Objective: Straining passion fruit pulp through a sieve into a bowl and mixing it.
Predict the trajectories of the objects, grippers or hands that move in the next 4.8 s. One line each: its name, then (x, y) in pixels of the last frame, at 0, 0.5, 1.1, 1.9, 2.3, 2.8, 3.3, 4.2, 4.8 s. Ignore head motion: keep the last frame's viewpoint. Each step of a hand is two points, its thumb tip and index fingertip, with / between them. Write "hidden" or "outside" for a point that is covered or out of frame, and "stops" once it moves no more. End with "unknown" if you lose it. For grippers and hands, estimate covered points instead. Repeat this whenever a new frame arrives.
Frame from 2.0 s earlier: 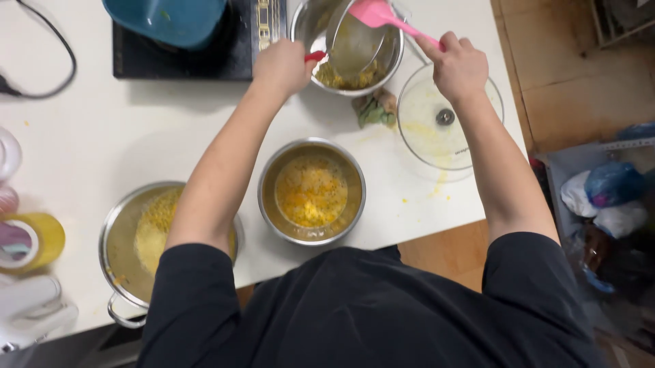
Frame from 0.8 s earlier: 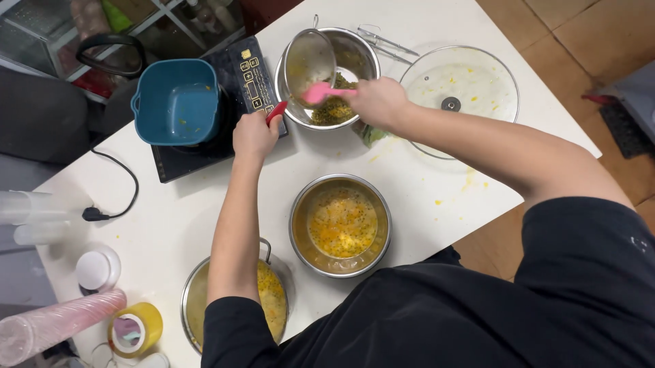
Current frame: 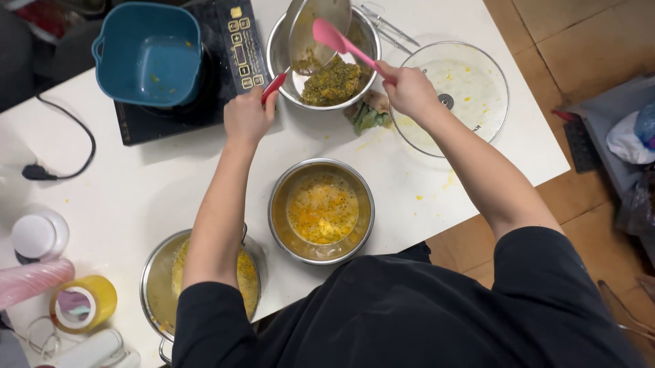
metal sieve with red handle: (317, 31) (332, 27) (337, 31) (328, 26) (330, 54) (317, 45) (297, 93) (215, 279) (204, 292)
pink silicone spatula: (348, 47) (341, 64) (347, 58) (356, 88) (378, 103) (385, 105) (398, 127) (373, 204) (376, 213)
left hand: (276, 94)/(263, 102) (275, 91)/(261, 101) (286, 89)/(272, 97) (280, 91)/(268, 99) (292, 104)/(281, 110) (288, 118)/(280, 125) (284, 177)/(291, 194) (247, 347)/(254, 345) (311, 306)/(298, 302)
right hand: (383, 89)/(371, 68) (382, 96)/(373, 77) (385, 98)/(374, 80) (391, 122)/(383, 111) (408, 141)/(406, 126) (410, 145)/(410, 130) (426, 176)/(421, 158) (415, 231)/(403, 217) (428, 227)/(411, 213)

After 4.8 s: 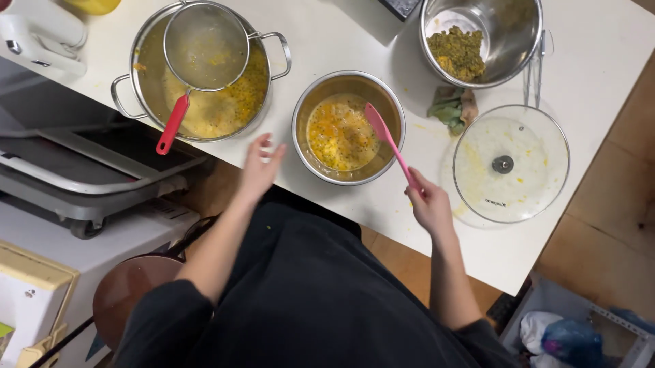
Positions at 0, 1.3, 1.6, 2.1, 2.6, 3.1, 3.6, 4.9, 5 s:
pink silicone spatula: (390, 141) (392, 134) (362, 100) (297, 74) (291, 74) (286, 70) (269, 74) (278, 83) (280, 83)
small steel mixing bowl: (348, 128) (334, 109) (271, 83) (146, 54) (133, 26) (126, 20) (109, 5) (128, 4) (127, 4)
left hand: (276, 145)/(267, 135) (279, 124)/(280, 95) (217, 121)/(206, 86) (116, 99)/(83, 61) (106, 65)/(72, 28) (106, 63)/(78, 20) (104, 57)/(85, 21) (127, 73)/(123, 48) (126, 72)/(122, 48)
right hand: (410, 186)/(410, 167) (405, 194)/(411, 174) (386, 163)/(390, 140) (325, 134)/(327, 111) (314, 129)/(316, 109) (310, 123)/(312, 103) (296, 122)/(297, 105) (302, 128)/(304, 112) (304, 130)/(305, 114)

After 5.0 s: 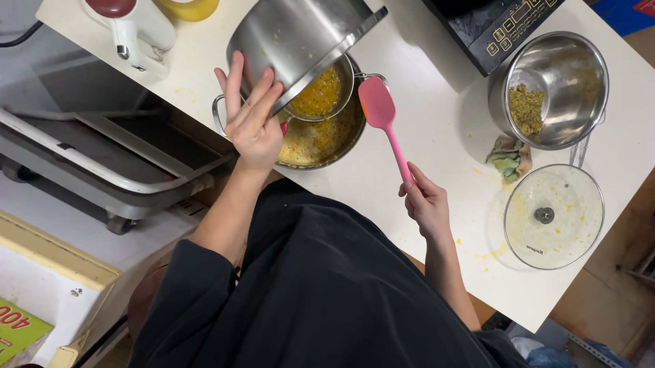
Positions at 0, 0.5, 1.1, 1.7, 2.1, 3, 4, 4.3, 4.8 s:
metal sieve with red handle: (317, 90) (317, 90) (317, 90) (317, 90) (317, 90) (303, 63) (290, 64) (285, 60) (304, 63)
pink silicone spatula: (389, 129) (404, 138) (421, 170) (457, 204) (492, 218) (445, 177) (484, 186) (483, 189) (487, 182)
small steel mixing bowl: (301, 43) (288, 36) (286, 53) (327, 72) (438, 173) (425, 164) (429, 153) (422, 160) (427, 161)
left hand: (265, 104)/(281, 86) (255, 84)/(257, 61) (247, 99)/(256, 69) (282, 124)/(234, 88) (397, 173)/(395, 148) (280, 125)/(263, 113) (267, 121)/(252, 120) (266, 123)/(252, 121) (278, 128)/(263, 126)
right hand: (407, 182)/(406, 163) (417, 195)/(419, 176) (434, 220)/(433, 201) (458, 260)/(459, 239) (481, 272)/(484, 252) (434, 221)/(439, 208) (449, 215)/(450, 211) (446, 208)/(448, 210) (453, 205)/(453, 203)

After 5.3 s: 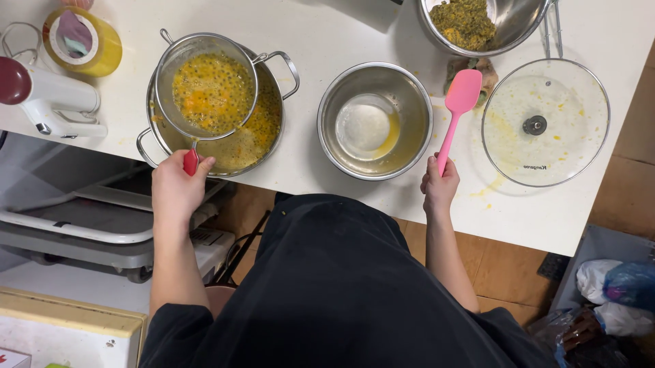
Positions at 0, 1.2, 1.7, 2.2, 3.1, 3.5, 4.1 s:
metal sieve with red handle: (206, 87) (252, 85) (362, 132) (352, 132) (380, 142) (377, 140) (376, 138)
pink silicone spatula: (455, 117) (401, 108) (435, 116) (456, 130) (412, 143) (387, 162) (400, 169)
small steel mixing bowl: (375, 121) (338, 128) (329, 129) (368, 142) (377, 143) stops
left hand: (213, 159)/(198, 162) (242, 158)/(227, 155) (333, 184)/(318, 177) (330, 185)/(319, 181) (346, 179)/(337, 179) stops
right hand: (432, 156)/(433, 155) (384, 157)/(390, 151) (414, 162)/(418, 158) (417, 163)/(427, 157) (431, 195)/(431, 175) (418, 205)/(410, 184) (426, 210)/(420, 188)

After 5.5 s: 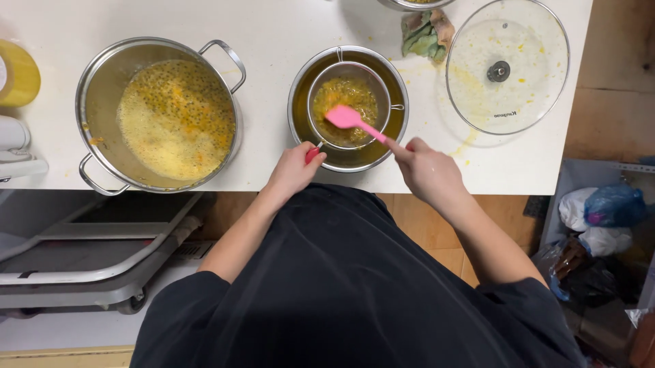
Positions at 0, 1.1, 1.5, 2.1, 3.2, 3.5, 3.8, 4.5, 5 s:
pink silicone spatula: (361, 124) (370, 119) (369, 137) (364, 133) (358, 127) (360, 121) (359, 122) (392, 138) (392, 155)
right hand: (403, 161)/(390, 141) (411, 155)/(394, 139) (409, 161)/(394, 146) (405, 160)/(391, 144) (400, 159)/(387, 141) (400, 157)/(386, 139) (399, 158)/(385, 140) (436, 186)/(428, 164) (441, 184)/(424, 167)

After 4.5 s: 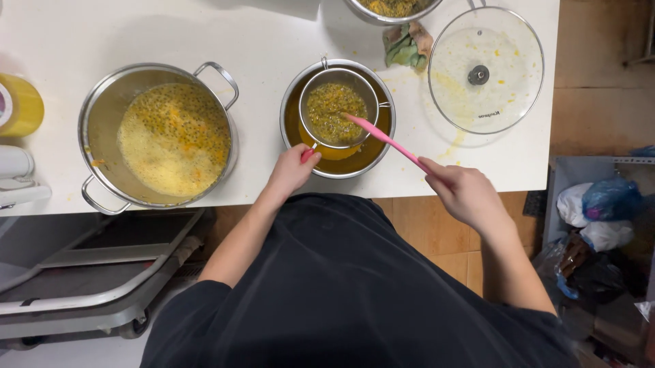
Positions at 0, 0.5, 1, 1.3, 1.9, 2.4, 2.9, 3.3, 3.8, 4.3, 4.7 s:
pink silicone spatula: (384, 137) (386, 154) (388, 141) (386, 138) (388, 135) (388, 165) (386, 127) (368, 124) (354, 135) (350, 136) (345, 138)
right hand: (429, 180)/(420, 160) (435, 179)/(417, 163) (447, 158)/(433, 147) (444, 154)/(429, 144) (446, 159)/(432, 147) (447, 177)/(433, 169) (448, 148)/(438, 137) (418, 145)/(409, 136) (401, 165)/(389, 150) (393, 170)/(383, 151) (387, 170)/(382, 159)

